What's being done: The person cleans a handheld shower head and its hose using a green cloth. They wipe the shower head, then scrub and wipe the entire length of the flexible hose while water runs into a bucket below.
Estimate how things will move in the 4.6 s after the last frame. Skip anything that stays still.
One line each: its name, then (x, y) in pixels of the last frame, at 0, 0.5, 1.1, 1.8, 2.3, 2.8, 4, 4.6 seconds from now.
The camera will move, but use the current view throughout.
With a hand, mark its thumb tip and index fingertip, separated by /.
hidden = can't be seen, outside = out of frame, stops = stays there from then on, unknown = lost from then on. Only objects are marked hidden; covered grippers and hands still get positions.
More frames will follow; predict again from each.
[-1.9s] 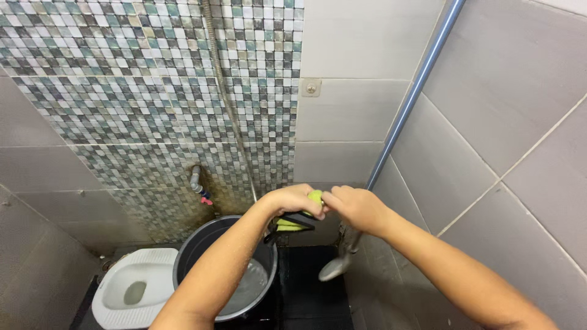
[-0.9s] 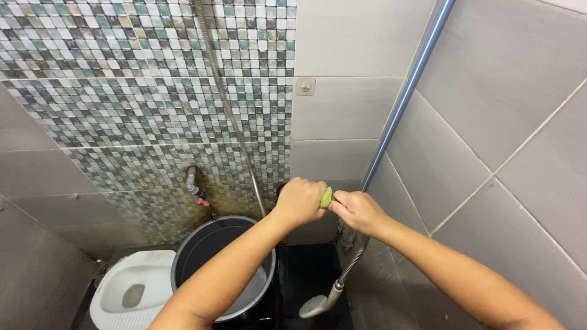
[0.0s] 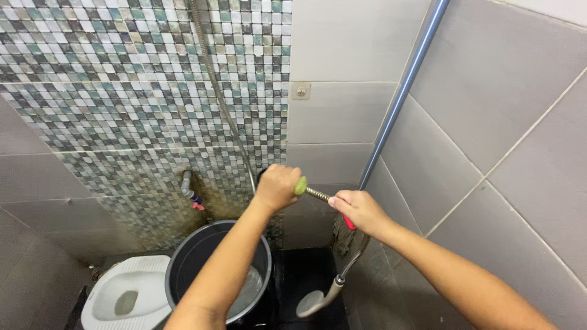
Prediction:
green cloth with black trim: (300, 186) (305, 186) (317, 192) (307, 189) (312, 181) (306, 176) (328, 189) (336, 185)
metal shower hose with handheld shower head: (317, 194) (322, 192) (326, 196) (319, 198) (326, 194) (327, 188) (335, 194) (353, 195)
left hand: (300, 184)/(295, 181) (308, 195)/(303, 188) (316, 198)/(311, 190) (308, 191)/(305, 183) (312, 181)/(310, 177) (308, 179)/(304, 178) (327, 188)/(325, 182) (341, 189)/(335, 185)
right hand: (330, 200)/(340, 213) (333, 201)/(336, 205) (317, 199)/(327, 200) (321, 205)/(335, 213) (334, 207)/(347, 218) (345, 203)/(351, 216) (339, 194)/(341, 209) (375, 193)/(367, 205)

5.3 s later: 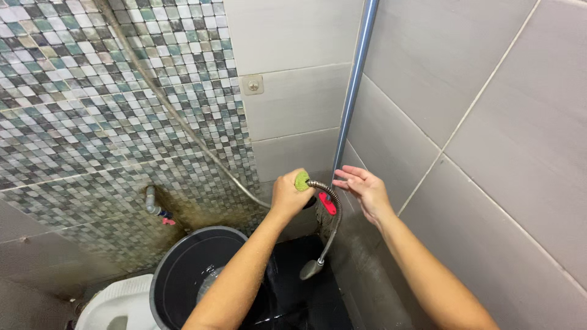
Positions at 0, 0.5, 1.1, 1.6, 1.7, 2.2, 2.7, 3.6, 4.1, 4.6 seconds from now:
green cloth with black trim: (302, 182) (306, 183) (310, 180) (326, 187) (328, 189) (327, 194) (315, 188) (318, 195) (320, 191) (320, 190)
metal shower hose with handheld shower head: (320, 186) (324, 188) (327, 183) (333, 189) (334, 190) (340, 199) (332, 194) (340, 189) (329, 195) (327, 196)
left hand: (312, 186)/(305, 183) (317, 188)/(310, 185) (321, 188)/(315, 185) (331, 193)/(323, 193) (334, 190)/(325, 190) (332, 189)/(324, 189) (327, 203)/(321, 189) (337, 172)/(332, 189) (321, 171)/(318, 182) (321, 173)/(315, 182)
right hand: (350, 178)/(344, 168) (344, 192)/(343, 179) (337, 192)/(334, 179) (335, 190)/(340, 194) (336, 187)/(339, 197) (339, 187)/(341, 205) (341, 196)/(342, 200) (341, 182)/(339, 195) (333, 185)/(332, 204) (336, 193)/(335, 212)

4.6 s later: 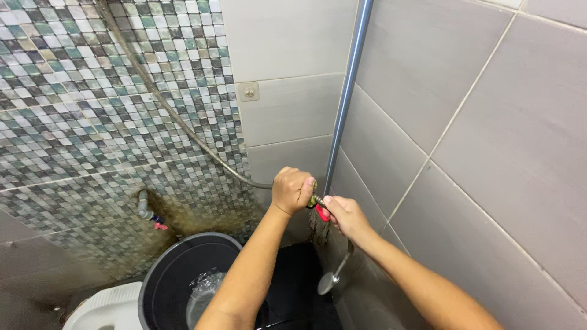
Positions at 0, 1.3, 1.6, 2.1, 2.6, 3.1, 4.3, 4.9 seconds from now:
green cloth with black trim: (312, 194) (300, 186) (292, 188) (294, 193) (294, 191) (277, 200) (323, 209) (321, 220)
metal shower hose with handheld shower head: (319, 201) (314, 191) (308, 185) (310, 186) (311, 184) (310, 185) (308, 185) (308, 195)
left hand: (313, 178)/(308, 187) (292, 159)/(300, 177) (279, 158)/(290, 176) (281, 165)/(293, 177) (274, 165)/(291, 177) (252, 181)/(270, 186) (314, 214)/(309, 209) (296, 194)/(297, 198)
right hand: (328, 198)/(327, 217) (334, 185)/(316, 193) (348, 174)/(320, 176) (358, 171)/(334, 165) (320, 194)/(317, 197) (325, 194)/(320, 185) (335, 190)/(336, 200) (336, 193)/(330, 200)

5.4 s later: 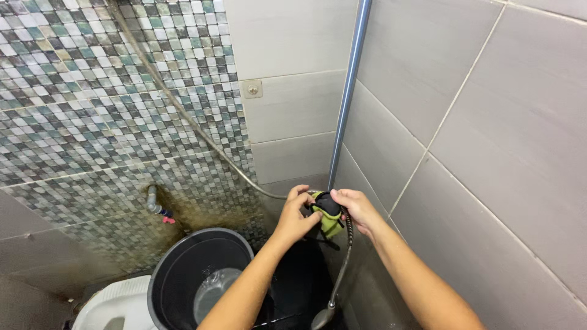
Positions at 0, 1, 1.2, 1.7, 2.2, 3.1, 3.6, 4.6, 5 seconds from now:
green cloth with black trim: (327, 215) (292, 209) (294, 208) (307, 212) (312, 213) (347, 197) (313, 203) (320, 212) (328, 215)
metal shower hose with handheld shower head: (312, 192) (307, 190) (306, 186) (306, 182) (302, 183) (309, 187) (303, 187) (304, 190) (307, 194)
left hand: (320, 213)/(312, 204) (271, 188)/(286, 187) (274, 188)/(285, 183) (290, 214)/(288, 209) (290, 187)/(279, 179) (302, 182)/(303, 194) (305, 181)/(311, 191) (308, 170)/(300, 189) (309, 175)/(297, 191)
right hand: (332, 192)/(334, 203) (315, 211)/(316, 200) (310, 216)/(312, 198) (330, 203)/(318, 193) (331, 200)/(314, 191) (362, 181)/(355, 179) (315, 212)/(317, 199) (303, 200)/(308, 197) (311, 195)/(311, 206)

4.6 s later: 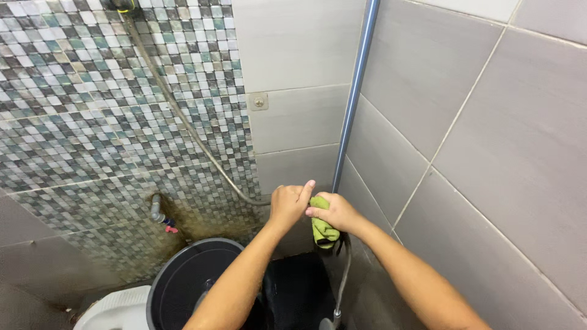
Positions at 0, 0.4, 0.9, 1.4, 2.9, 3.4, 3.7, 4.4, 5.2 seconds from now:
green cloth with black trim: (324, 225) (332, 228) (336, 235) (329, 219) (336, 211) (321, 219) (317, 223) (319, 227) (310, 224)
metal shower hose with handheld shower head: (308, 202) (311, 206) (312, 210) (311, 210) (314, 206) (307, 190) (306, 194) (305, 205) (283, 202)
left hand: (313, 183)/(304, 201) (314, 187)/(302, 203) (309, 188)/(299, 205) (314, 198)/(308, 213) (306, 189)/(301, 208) (289, 178)/(300, 192) (293, 180)/(296, 196) (289, 203)/(284, 206) (287, 206)/(293, 216)
right hand: (307, 212)/(313, 209) (315, 207)/(315, 218) (320, 212)/(319, 223) (316, 222)/(323, 202) (353, 186)/(333, 196) (327, 208)/(319, 191) (327, 196)/(320, 204) (328, 200)/(323, 211) (324, 199)/(310, 207)

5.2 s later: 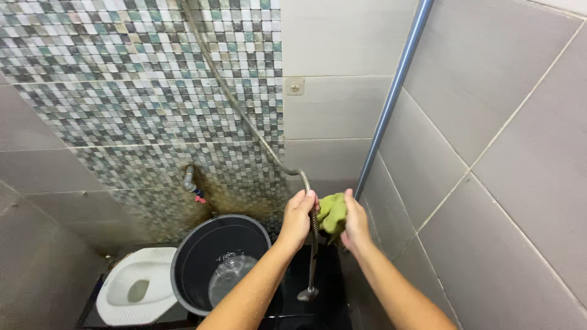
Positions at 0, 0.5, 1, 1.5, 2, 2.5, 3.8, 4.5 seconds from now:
green cloth with black trim: (332, 214) (336, 200) (330, 186) (285, 214) (251, 232) (205, 245) (230, 225) (211, 259)
metal shower hose with handheld shower head: (308, 188) (299, 200) (310, 195) (276, 208) (233, 243) (181, 268) (200, 270) (200, 284)
left hand: (311, 192)/(317, 203) (312, 211)/(316, 218) (304, 204)/(300, 222) (277, 211)/(274, 227) (245, 248)/(224, 259) (191, 271)/(176, 286) (187, 314)/outside (220, 272)/(210, 286)
right hand: (350, 191)/(334, 197) (363, 184)/(345, 188) (357, 175)/(336, 162) (275, 221)/(276, 203) (244, 243)/(244, 229) (206, 258)/(201, 242) (225, 223)/(223, 218) (203, 259)/(205, 253)

